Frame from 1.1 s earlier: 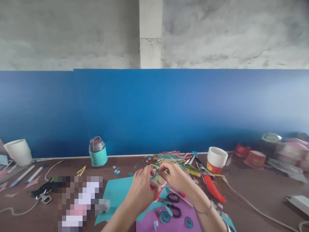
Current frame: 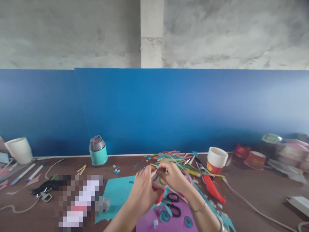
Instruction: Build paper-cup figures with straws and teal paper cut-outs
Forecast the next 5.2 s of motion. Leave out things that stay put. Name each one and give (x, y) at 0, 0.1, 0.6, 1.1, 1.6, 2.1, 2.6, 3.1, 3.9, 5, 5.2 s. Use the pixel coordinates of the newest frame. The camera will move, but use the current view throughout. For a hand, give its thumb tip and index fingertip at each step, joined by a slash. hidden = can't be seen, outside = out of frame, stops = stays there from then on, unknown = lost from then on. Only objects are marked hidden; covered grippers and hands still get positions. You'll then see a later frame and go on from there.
red paper cup: (159, 190) (159, 190) (156, 191) (157, 191) (157, 193) (156, 190) (154, 189) (153, 179) (152, 177) (140, 182) (139, 182)
light green straw: (159, 180) (159, 180) hidden hidden hidden hidden hidden hidden hidden (156, 177) (144, 174)
left hand: (158, 187)/(157, 175) (157, 188)/(157, 173) (160, 185)/(158, 180) (159, 187)/(158, 183) (153, 178)/(156, 184) (152, 175)/(154, 181) (150, 176)/(152, 180) (149, 172)/(153, 172) (149, 173)/(152, 172) (139, 171)/(140, 171) (140, 171)/(140, 173)
right hand: (158, 172)/(157, 174) (157, 172)/(157, 174) (155, 171)/(161, 179) (156, 172)/(156, 175) (155, 171)/(155, 174) (157, 171)/(157, 180) (156, 171)/(154, 172) (155, 171)/(154, 177) (154, 173)/(153, 180) (165, 175)/(163, 177) (153, 189)/(153, 183)

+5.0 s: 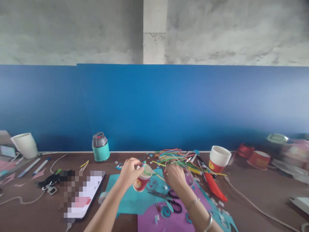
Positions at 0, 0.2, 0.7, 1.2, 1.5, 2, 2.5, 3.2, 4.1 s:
red paper cup: (142, 179) (141, 179) (145, 179) (153, 186) (152, 189) (155, 188) (155, 189) (155, 178) (156, 171)
teal paper disc with drawn face: (152, 184) (152, 183) (168, 166) (158, 156) (154, 158) (160, 156) (157, 156) (163, 151) (165, 148)
blue straw: hidden hidden hidden hidden hidden hidden (155, 173) (154, 166) (153, 163)
light green straw: (157, 174) (145, 171) (158, 175) (154, 176) (156, 182) (158, 178) (159, 174) (159, 166) (158, 164)
left hand: (141, 167)/(142, 168) (141, 168)/(142, 169) (144, 169)/(144, 168) (151, 173)/(152, 175) (153, 174)/(153, 178) (153, 176)/(154, 174) (151, 193)/(156, 174) (149, 178)/(154, 162) (149, 164)/(150, 159)
right hand: (166, 172)/(165, 174) (154, 185)/(155, 180) (172, 165)/(168, 165) (162, 161)/(159, 160) (156, 170)/(151, 162) (161, 167)/(156, 159) (158, 165)/(154, 160) (152, 171)/(159, 150) (154, 168)/(161, 148)

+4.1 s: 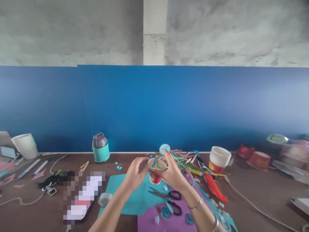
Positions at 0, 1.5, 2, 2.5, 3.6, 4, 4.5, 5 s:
red paper cup: (156, 171) (153, 180) (152, 187) (154, 187) (152, 188) (154, 186) stops
teal paper disc with drawn face: (165, 149) (161, 153) (154, 165) (153, 165) (152, 165) stops
blue straw: (153, 164) hidden hidden hidden hidden (142, 185) (138, 191) (140, 188)
light green straw: (158, 164) (156, 172) hidden hidden hidden hidden hidden hidden
left hand: (149, 165)/(150, 160) (153, 168)/(154, 168) (154, 171)/(155, 170) (152, 174)/(157, 169) (151, 168)/(152, 169) (154, 167)/(154, 167) stops
right hand: (154, 169)/(160, 149) (160, 164)/(157, 157) (158, 167)/(154, 161) (159, 166)/(152, 158) (157, 171)/(153, 160) (150, 182)/(153, 156) stops

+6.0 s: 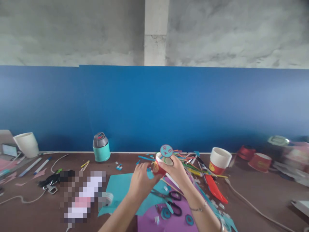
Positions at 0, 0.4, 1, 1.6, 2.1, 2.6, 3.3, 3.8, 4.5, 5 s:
red paper cup: (160, 166) (157, 172) (158, 175) (157, 175) (159, 178) (159, 178) (159, 180) (159, 179) (155, 175) (148, 169)
teal paper disc with drawn face: (166, 151) (164, 156) (163, 157) (161, 158) (163, 162) (163, 163) (162, 162) (161, 161) (154, 157) (143, 153)
blue straw: (146, 158) (142, 165) (144, 168) (142, 172) (142, 174) (142, 177) (142, 176) (142, 178) (138, 176) (133, 177)
light green straw: hidden hidden hidden hidden hidden hidden hidden hidden (166, 172) (163, 180)
left hand: (159, 175)/(153, 169) (163, 180)/(157, 166) (164, 184)/(159, 167) (164, 183)/(158, 173) (168, 189)/(161, 174) (166, 189)/(165, 179) (167, 191)/(165, 181) (168, 191)/(165, 185) (165, 183)/(162, 180) (158, 174)/(157, 168)
right hand: (160, 162)/(160, 158) (157, 162)/(155, 163) unknown

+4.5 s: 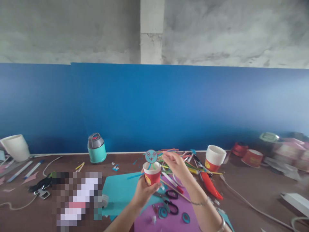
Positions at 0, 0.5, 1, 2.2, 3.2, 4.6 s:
red paper cup: (152, 174) (145, 169) (151, 173) (150, 190) (152, 181) (152, 188)
teal paper disc with drawn face: (151, 156) (139, 153) (148, 153) (149, 165) (154, 160) (148, 163)
blue straw: (135, 176) (130, 178) (134, 170) (137, 169) (144, 162) (136, 170)
light green straw: (163, 171) (160, 179) (161, 172) hidden hidden hidden
left hand: (162, 182)/(159, 179) (155, 173)/(154, 168) (137, 162)/(141, 161) (148, 164)/(151, 163) (145, 162)/(147, 165) (147, 164)/(145, 171)
right hand: (162, 156)/(161, 154) (159, 156)/(156, 158) (162, 155)/(160, 156) (157, 173)/(161, 179) (160, 167)/(165, 172) (157, 172)/(162, 177)

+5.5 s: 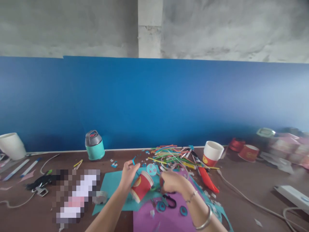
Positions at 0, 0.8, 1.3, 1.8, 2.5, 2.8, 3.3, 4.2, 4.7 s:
red paper cup: (142, 186) (136, 177) stops
teal paper disc with drawn face: (152, 169) (145, 163) stops
blue straw: (134, 162) (153, 181) (153, 182) (152, 183) (151, 182) (153, 182) (148, 184) (150, 182) (147, 189)
light green straw: (155, 189) (151, 178) (149, 172) stops
small round teal paper cut-out: (161, 206) (161, 206) (152, 187) (155, 192) (156, 192) (161, 183) (153, 189) (151, 188) (149, 192)
left hand: (140, 162)/(134, 161) (150, 183)/(151, 169) (151, 192)/(152, 185) (151, 195)/(155, 191) (151, 192)/(152, 187) (149, 190)/(151, 187) (152, 186)/(149, 198) (151, 186)/(148, 195) (151, 192)/(145, 198)
right hand: (167, 190)/(164, 190) (167, 204)/(163, 201) (159, 198)/(159, 201) (156, 193)/(160, 198) (158, 195)/(154, 186) (160, 185)/(158, 182) (154, 191)/(150, 185) (159, 187)/(156, 194) (173, 173)/(172, 176)

